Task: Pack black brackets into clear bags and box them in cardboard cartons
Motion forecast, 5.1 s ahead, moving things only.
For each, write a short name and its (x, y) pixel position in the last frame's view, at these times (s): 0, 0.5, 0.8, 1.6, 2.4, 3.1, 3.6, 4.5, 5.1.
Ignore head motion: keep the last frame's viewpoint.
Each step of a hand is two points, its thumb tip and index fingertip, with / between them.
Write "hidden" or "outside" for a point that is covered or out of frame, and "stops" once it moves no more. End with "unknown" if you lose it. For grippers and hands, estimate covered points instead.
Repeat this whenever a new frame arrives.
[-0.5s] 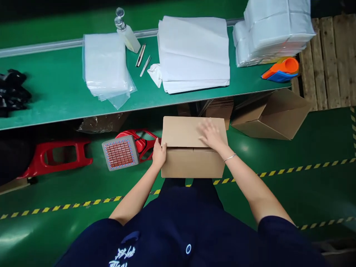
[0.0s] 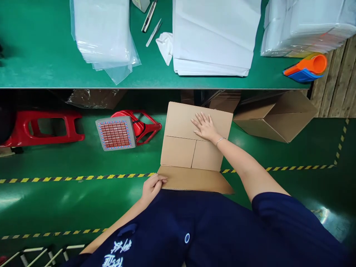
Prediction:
small brown cardboard carton: (196, 147) (197, 144) (196, 146) (198, 141) (194, 147) (197, 136) (195, 135) (193, 143) (193, 143)
orange and blue tape dispenser: (306, 68) (306, 68) (306, 68) (306, 68) (306, 68) (306, 68) (306, 68) (306, 68) (299, 81)
left hand: (159, 180)/(166, 182) (164, 170)/(171, 170) (194, 157)/(196, 159) (198, 168)/(198, 163) (200, 156)/(204, 156) (182, 135)/(185, 125) (168, 149)/(166, 148) (173, 129)/(165, 121) (173, 127)/(165, 120)
right hand: (194, 132)/(192, 120) (196, 129)/(194, 118) (230, 119)/(229, 106) (240, 100)/(231, 101) (205, 125)/(203, 125) (192, 135)/(190, 123) (192, 135)/(190, 124) (240, 91)/(238, 91) (302, 83)/(306, 81)

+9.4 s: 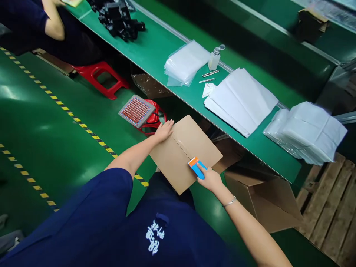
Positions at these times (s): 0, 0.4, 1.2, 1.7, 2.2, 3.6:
small brown cardboard carton: (185, 154) (187, 151) (215, 166) (215, 172) (210, 170) (185, 156)
orange and blue tape dispenser: (198, 168) (204, 177) (233, 206) (215, 185) (220, 203) (188, 214)
left hand: (177, 133)/(177, 123) (193, 148)/(194, 138) (211, 181)/(219, 177) (198, 181)/(200, 177) (200, 180)/(201, 176) (229, 161)/(228, 159)
right hand: (200, 178)/(199, 164) (208, 190)/(205, 174) (236, 219)/(231, 203) (215, 193)/(212, 184) (215, 198)/(216, 194) (179, 216)/(197, 213)

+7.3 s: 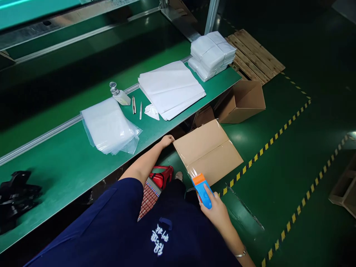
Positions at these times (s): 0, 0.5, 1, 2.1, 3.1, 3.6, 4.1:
small brown cardboard carton: (207, 154) (208, 152) (208, 153) (206, 157) (212, 150) (218, 152) (221, 153)
orange and blue tape dispenser: (202, 191) (195, 174) (192, 177) (216, 201) (215, 85) stops
left hand: (177, 137)/(176, 137) (176, 137)/(175, 137) (180, 137)/(177, 137) (184, 138)/(181, 141) (211, 144)/(206, 138) (214, 144)/(208, 138) (220, 123)/(216, 120)
right hand: (203, 201)/(203, 184) (194, 185)/(196, 165) (189, 186)/(193, 167) (213, 200)/(213, 195) (228, 96)/(228, 88) (233, 125)/(227, 126) (248, 164)/(242, 162)

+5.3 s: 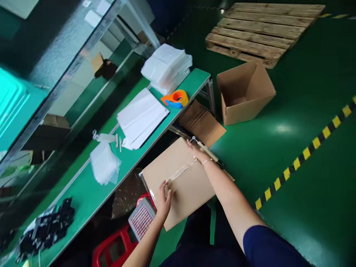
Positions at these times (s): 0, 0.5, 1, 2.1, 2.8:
small brown cardboard carton: (179, 182) (174, 182) (157, 198) (157, 204) (157, 190)
left hand: (169, 189)/(167, 182) (152, 184)/(145, 181) (135, 211)/(140, 203) (148, 220)/(153, 211) (141, 171)/(145, 165)
right hand: (186, 143)/(186, 139) (206, 160)/(210, 153) (136, 178)/(135, 170) (130, 177)/(134, 167) (146, 177)/(143, 169)

